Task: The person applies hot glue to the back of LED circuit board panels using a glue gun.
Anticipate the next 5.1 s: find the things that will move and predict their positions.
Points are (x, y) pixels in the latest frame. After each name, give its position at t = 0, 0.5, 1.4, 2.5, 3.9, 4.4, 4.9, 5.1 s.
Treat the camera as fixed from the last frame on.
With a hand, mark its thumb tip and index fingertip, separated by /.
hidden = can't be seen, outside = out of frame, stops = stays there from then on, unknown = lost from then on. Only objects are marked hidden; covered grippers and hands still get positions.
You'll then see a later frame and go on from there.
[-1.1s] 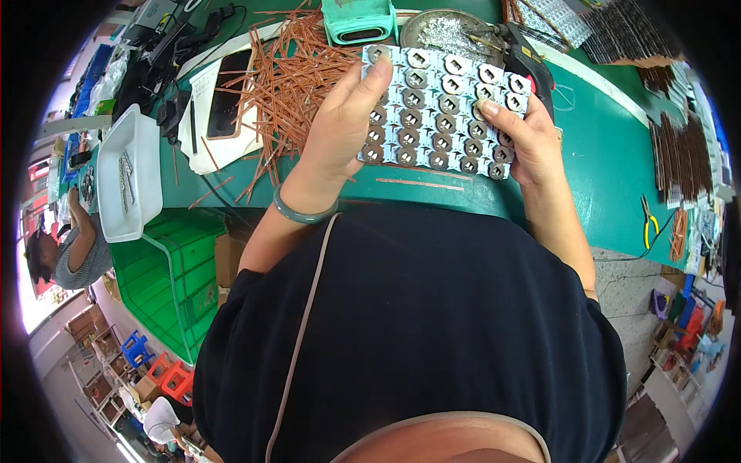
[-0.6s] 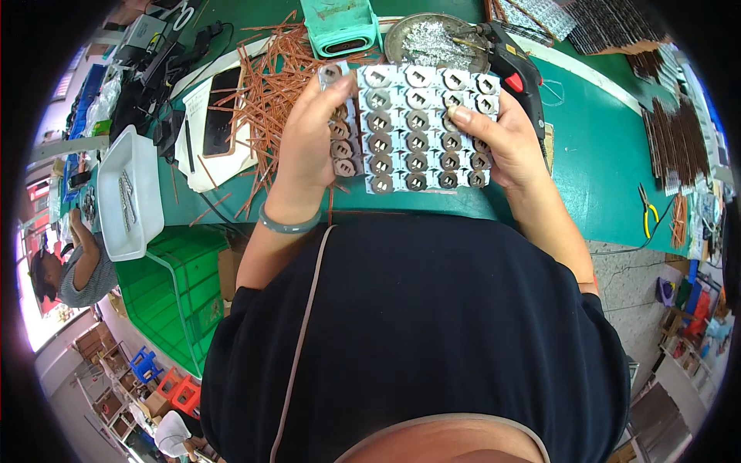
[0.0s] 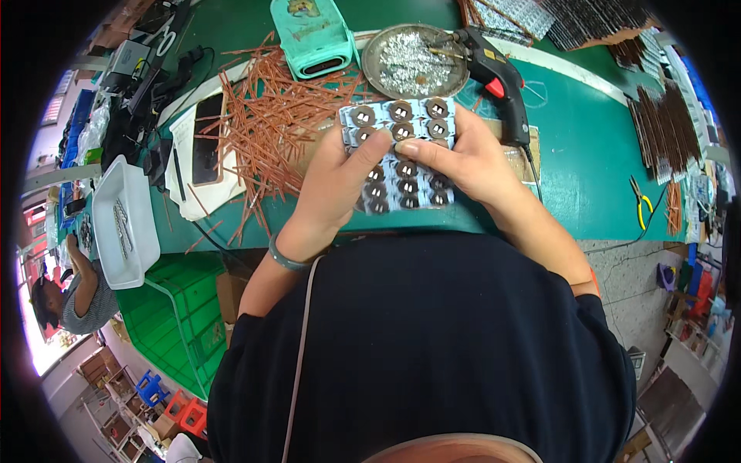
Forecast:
LED circuit board panel: (401, 155) (402, 169) (405, 212) (401, 208) (416, 203) (409, 200) (401, 209) (383, 209)
left hand: (375, 126)/(386, 115) (403, 129)/(409, 121) (385, 177)/(393, 137) (389, 229)/(385, 188) (408, 216)/(412, 183) (388, 154)/(433, 187) (397, 152)/(438, 188) (397, 175)/(416, 183)
right hand: (404, 145)/(399, 121) (421, 103)/(404, 124) (424, 202)/(412, 159) (442, 229)/(435, 185) (437, 213)/(432, 180) (448, 130)/(415, 141) (461, 130)/(425, 140) (432, 157)/(413, 134)

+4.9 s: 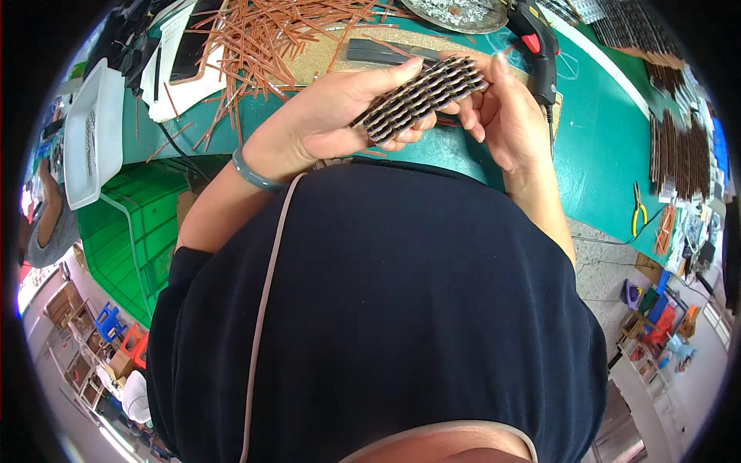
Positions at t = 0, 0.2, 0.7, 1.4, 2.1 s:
LED circuit board panel: (419, 98) (394, 96) (63, 131) hidden hidden
LED circuit board panel: hidden outside outside outside (491, 25)
left hand: (413, 60)/(449, 112) (408, 82)/(423, 103) unknown
right hand: (491, 58)/(445, 60) (452, 75)/(433, 53) (552, 77)/(546, 53) (584, 15)/(585, 26) (587, 76)/(572, 58)

